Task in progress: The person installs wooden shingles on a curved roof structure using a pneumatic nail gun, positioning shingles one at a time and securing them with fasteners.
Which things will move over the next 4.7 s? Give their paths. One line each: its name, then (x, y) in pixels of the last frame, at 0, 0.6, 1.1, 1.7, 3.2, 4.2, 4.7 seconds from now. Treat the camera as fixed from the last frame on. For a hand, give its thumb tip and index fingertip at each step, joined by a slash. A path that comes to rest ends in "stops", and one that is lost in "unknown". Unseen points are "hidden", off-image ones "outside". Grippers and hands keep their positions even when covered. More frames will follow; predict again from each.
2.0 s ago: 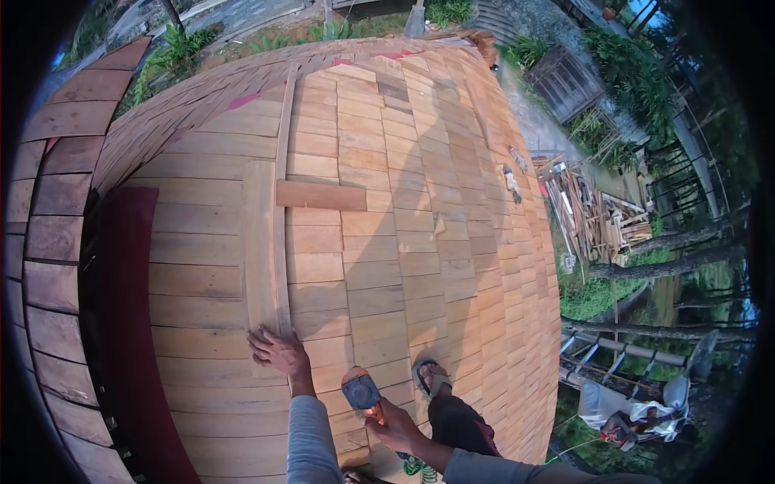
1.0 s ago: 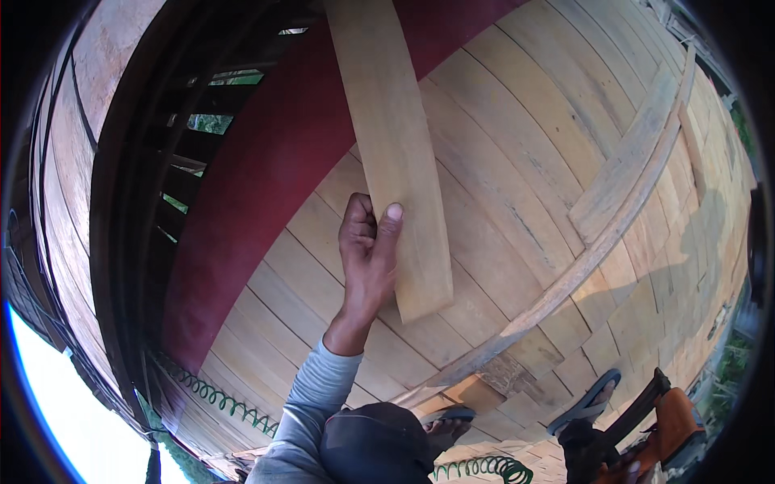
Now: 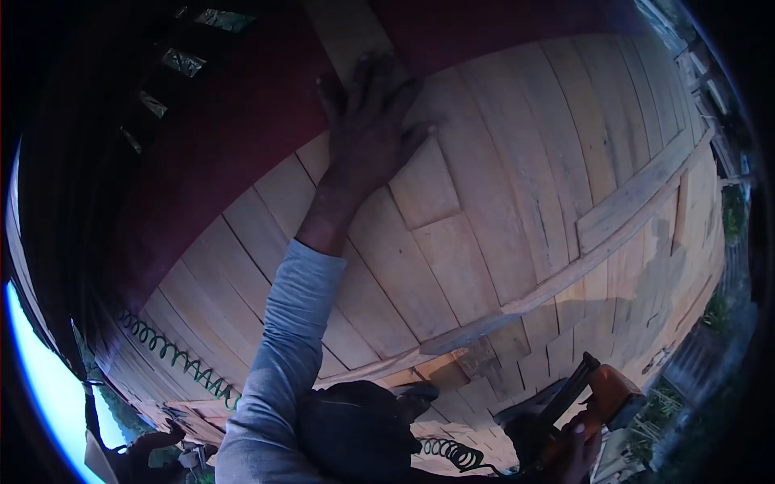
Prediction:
orange pneumatic nail gun: (599, 402) (587, 399) (581, 390) (571, 394) (511, 249) (467, 274) (423, 244)
pale wooden shingle: (385, 103) (375, 61) (404, 52) (411, 39) (412, 66) (412, 62) (443, 106)
green coiled air hose: (453, 453) hidden hidden hidden (470, 411) (470, 423) (522, 389)
left hand: (428, 125)/(416, 80) (449, 122)/(425, 77) outside outside outside outside outside
right hand: (581, 426)/(581, 420) (568, 421)/(568, 423) (552, 427)/(563, 420) (545, 426)/(558, 414) (496, 289)/(512, 270) (470, 318)/(480, 292) (449, 288)/(465, 266)

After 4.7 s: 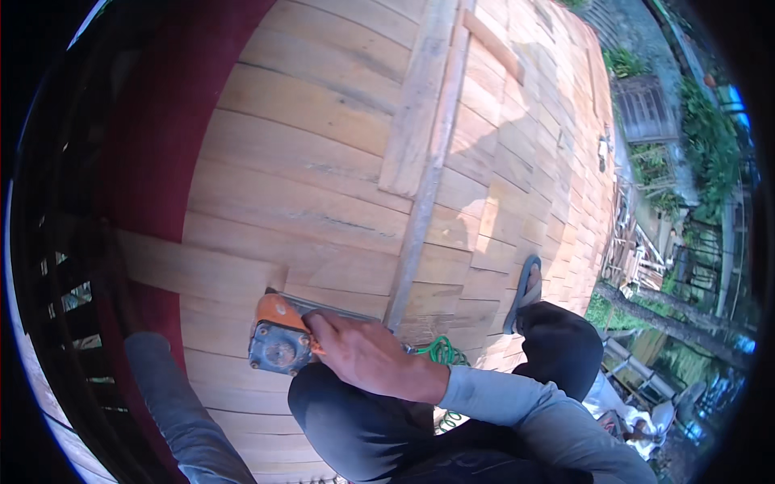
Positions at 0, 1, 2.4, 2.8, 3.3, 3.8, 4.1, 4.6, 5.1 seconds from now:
orange pneumatic nail gun: (285, 339) (515, 241) (691, 249) (665, 386) hidden hidden outside hidden hidden
green coiled air hose: (443, 357) (556, 377) (586, 392) (561, 483) outside outside outside outside hidden
left hand: (111, 222)/(88, 221) (242, 345)/(198, 356) outside/(476, 483) outside outside outside outside outside outside
right hand: (326, 344)/(321, 324) (521, 275)/(525, 249) (681, 263)/(679, 242) (651, 406)/(665, 376) unknown

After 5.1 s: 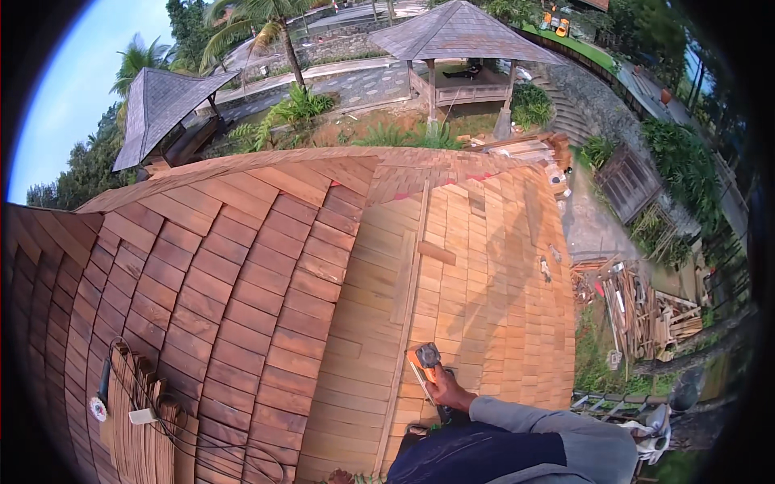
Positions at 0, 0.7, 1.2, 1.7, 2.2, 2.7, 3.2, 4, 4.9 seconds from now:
orange pneumatic nail gun: (426, 365) (461, 322) (446, 329) (449, 324) (435, 320) (424, 320) (424, 318) (428, 318) (497, 319)
green coiled air hose: (434, 428) (449, 396) (432, 374) (450, 375) (444, 369) (450, 366) (450, 367) (453, 367) (477, 382)
left hand: (336, 452)/(336, 452) (385, 439)/(385, 441) (374, 383)/(361, 368) (376, 384)/(365, 369) (368, 382)/(362, 369) (287, 304)/(281, 298) (265, 296)/(255, 292) (281, 294)/(272, 291) (444, 338)/(443, 336)
right hand: (426, 381)/(429, 362) (458, 336)/(462, 325) (445, 338)/(446, 334) (452, 332)/(450, 324) (442, 328)/(440, 319) (435, 325)/(431, 318) (435, 325)/(431, 317) (438, 324)/(435, 317) (498, 325)/(502, 317)

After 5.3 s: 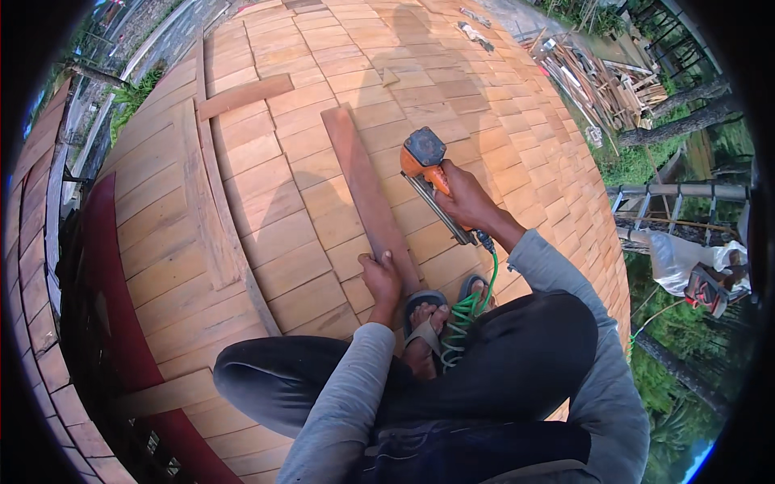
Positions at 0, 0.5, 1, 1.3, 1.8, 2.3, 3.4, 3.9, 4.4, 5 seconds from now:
orange pneumatic nail gun: (427, 169) (395, 176) (374, 136) (354, 110) (390, 159) (437, 232) (445, 244) (458, 236) (458, 227) (458, 209)
green coiled air hose: (464, 317) (471, 299) (462, 282) (457, 263) (476, 283) hidden (476, 312) (483, 304) hidden hidden
left hand: (388, 251)/(373, 255) (411, 273)/(401, 243) (420, 277)/(412, 251) (423, 273)/(417, 249) (422, 268)/(421, 257) (317, 292)/(299, 278) (148, 361)/(131, 367) (158, 351)/(135, 361) (153, 349)/(134, 360) (147, 365)/(131, 367)
right hand: (441, 189)/(438, 167) (404, 191)/(402, 172) (383, 154)/(385, 138) (360, 125)/(364, 110) (402, 175)/(400, 156) (448, 245)/(441, 234) (460, 258)/(458, 254) (470, 250)/(459, 237) (439, 227)/(431, 214) (417, 210)/(408, 198)

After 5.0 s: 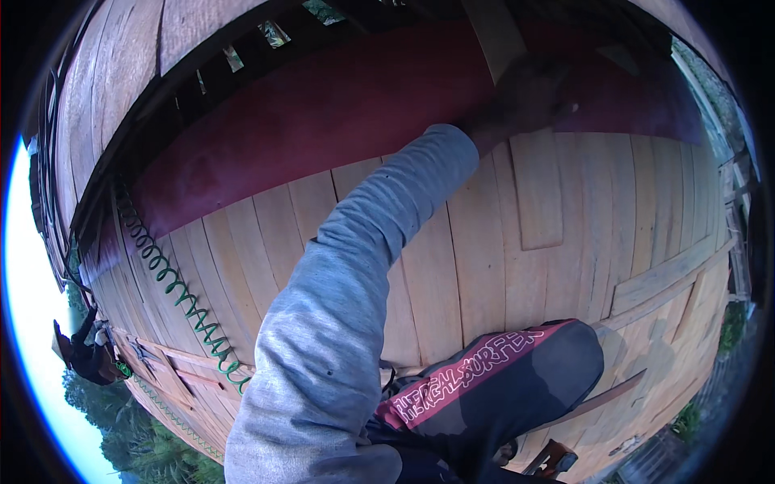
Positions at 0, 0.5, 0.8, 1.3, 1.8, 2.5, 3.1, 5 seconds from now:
orange pneumatic nail gun: (553, 461) outside outside outside outside (532, 483) outside (535, 452)
mottled orange-brown wooden shingle: hidden hidden hidden hidden (495, 179) (576, 163) (616, 399) (582, 410)
green coiled air hose: hidden hidden hidden (469, 474) (469, 469) (469, 463) (482, 464) outside
left hand: (577, 110)/(571, 66) (288, 54)/(276, 52) (290, 52)/(281, 51) outside (515, 222)/(542, 162) (509, 160)/(540, 94) (621, 382)/(622, 374) (590, 393)/(586, 384)
right hand: (563, 431)/(572, 423) (548, 454)/(557, 448) (526, 483)/(537, 480) outside (517, 472)/(527, 469) outside/(532, 483) outside (524, 466)/(542, 455)

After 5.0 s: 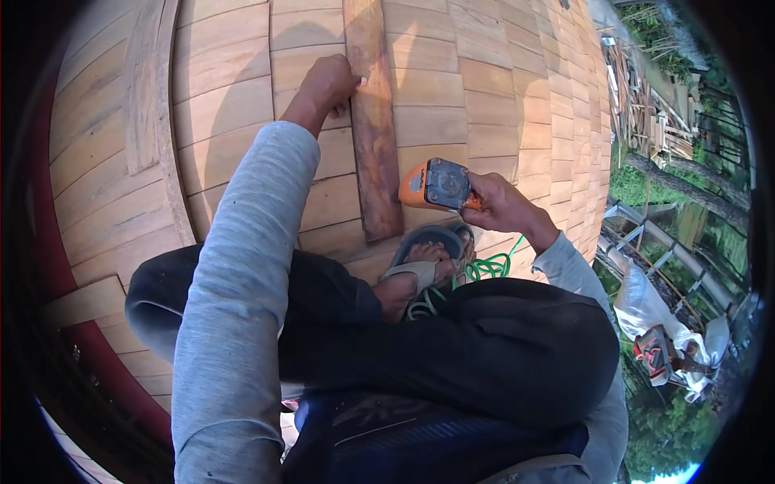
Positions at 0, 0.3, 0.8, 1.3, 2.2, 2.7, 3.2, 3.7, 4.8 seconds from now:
orange pneumatic nail gun: (438, 186) (435, 206) (428, 96) (395, 34) (402, 64) (340, 65) (326, 63) (341, 54) (418, 11)
pale wooden shingle: (143, 79) (143, 79) (143, 79) (143, 79) (143, 79) (143, 79) (143, 79) (134, 42) (365, 96)
green coiled air hose: (475, 271) (471, 273) (481, 258) (490, 230) (503, 217) (508, 207) (497, 201) (497, 210) (476, 226)
left hand: (362, 74)/(345, 86) (362, 76)/(344, 89) (344, 86)/(339, 97) (347, 87)/(337, 92) (227, 339)/(212, 336) (255, 343)/(243, 343) (125, 130)/(108, 127) (130, 98)/(117, 102) (367, 164)/(346, 170)
right hand: (464, 207)/(451, 172) (457, 226)/(448, 193) (442, 126)/(436, 94) (405, 62)/(408, 37) (431, 89)/(417, 62) (396, 82)/(372, 51) (382, 69)/(353, 53) (387, 71)/(366, 48) (424, 39)/(431, 22)

